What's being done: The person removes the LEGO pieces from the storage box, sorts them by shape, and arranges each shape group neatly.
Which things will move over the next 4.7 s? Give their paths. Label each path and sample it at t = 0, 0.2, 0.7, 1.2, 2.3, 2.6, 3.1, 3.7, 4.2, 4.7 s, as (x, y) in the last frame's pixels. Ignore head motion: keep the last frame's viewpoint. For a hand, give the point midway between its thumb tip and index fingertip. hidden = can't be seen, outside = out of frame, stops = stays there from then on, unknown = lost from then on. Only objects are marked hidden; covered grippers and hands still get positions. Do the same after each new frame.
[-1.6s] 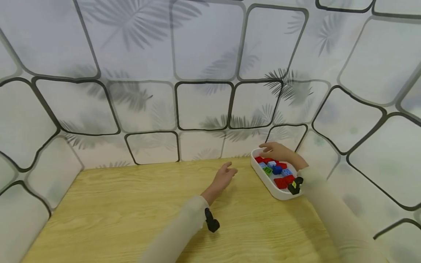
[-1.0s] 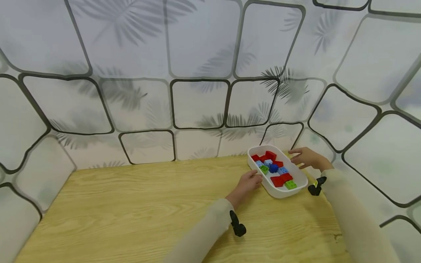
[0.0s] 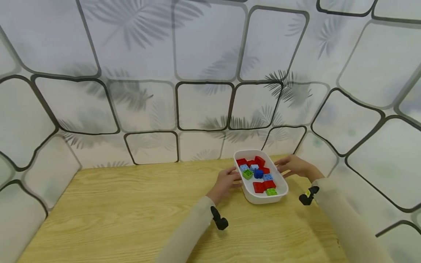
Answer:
white plastic storage box: (261, 177) (251, 178) (225, 179) (198, 183) (177, 183) stops
red curved LEGO brick: (259, 187) (249, 188) (223, 190) (196, 194) (176, 194) stops
red curved LEGO brick: (270, 185) (259, 186) (235, 188) (208, 191) (188, 192) stops
red curved LEGO brick: (265, 171) (256, 171) (233, 173) (208, 175) (190, 176) stops
left hand: (238, 171) (229, 170) (204, 172) (176, 175) (155, 177) stops
right hand: (274, 167) (265, 167) (241, 170) (216, 173) (197, 173) (198, 174) (189, 169) (177, 190) (174, 194) (175, 195)

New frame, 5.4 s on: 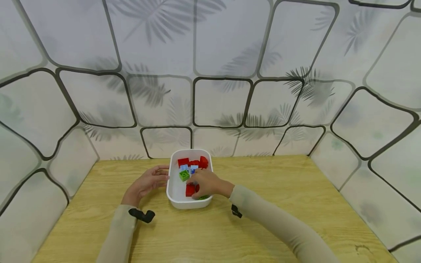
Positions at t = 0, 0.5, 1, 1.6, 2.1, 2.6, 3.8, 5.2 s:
red curved LEGO brick: (190, 190) (190, 190) (190, 187) (202, 167) (221, 158) (223, 163) (222, 166) hidden
right hand: (189, 191) (189, 191) (189, 188) (201, 168) (220, 159) (222, 164) (222, 167) (204, 171)

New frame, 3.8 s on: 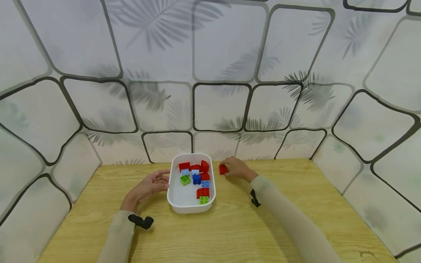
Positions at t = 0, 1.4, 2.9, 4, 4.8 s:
red curved LEGO brick: (203, 193) (203, 193) (196, 192) (192, 192) (191, 192)
right hand: (223, 170) (204, 175) (195, 193) (190, 193) (189, 194)

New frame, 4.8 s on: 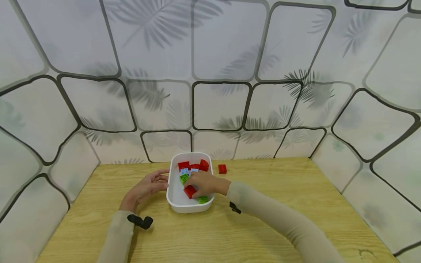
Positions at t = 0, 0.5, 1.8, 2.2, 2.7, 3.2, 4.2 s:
red curved LEGO brick: (190, 191) (189, 191) (204, 173) (222, 164) (232, 164) stops
right hand: (188, 193) (186, 192) (203, 175) (220, 166) (230, 166) stops

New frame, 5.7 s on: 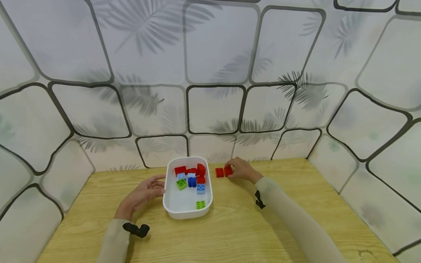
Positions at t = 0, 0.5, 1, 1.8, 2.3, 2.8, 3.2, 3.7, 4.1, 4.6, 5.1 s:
right hand: (227, 173) (227, 173) (225, 171) (202, 165) (198, 175) (198, 181) (196, 180) (196, 181) (196, 181) (198, 179) (199, 177)

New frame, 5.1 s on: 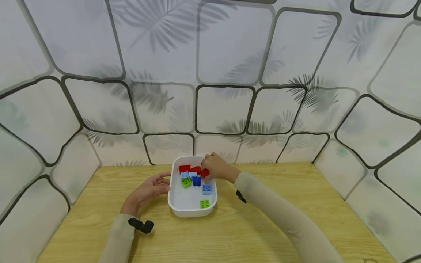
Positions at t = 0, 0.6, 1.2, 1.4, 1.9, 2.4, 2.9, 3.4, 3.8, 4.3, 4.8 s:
red curved LEGO brick: (205, 173) (206, 169) (233, 164) (243, 167) (247, 175) (244, 175) (242, 176) (240, 172) stops
right hand: (204, 176) (205, 170) (234, 166) (243, 167) (248, 176) (246, 179) (245, 177) (242, 173) (241, 173) (241, 171) (233, 164)

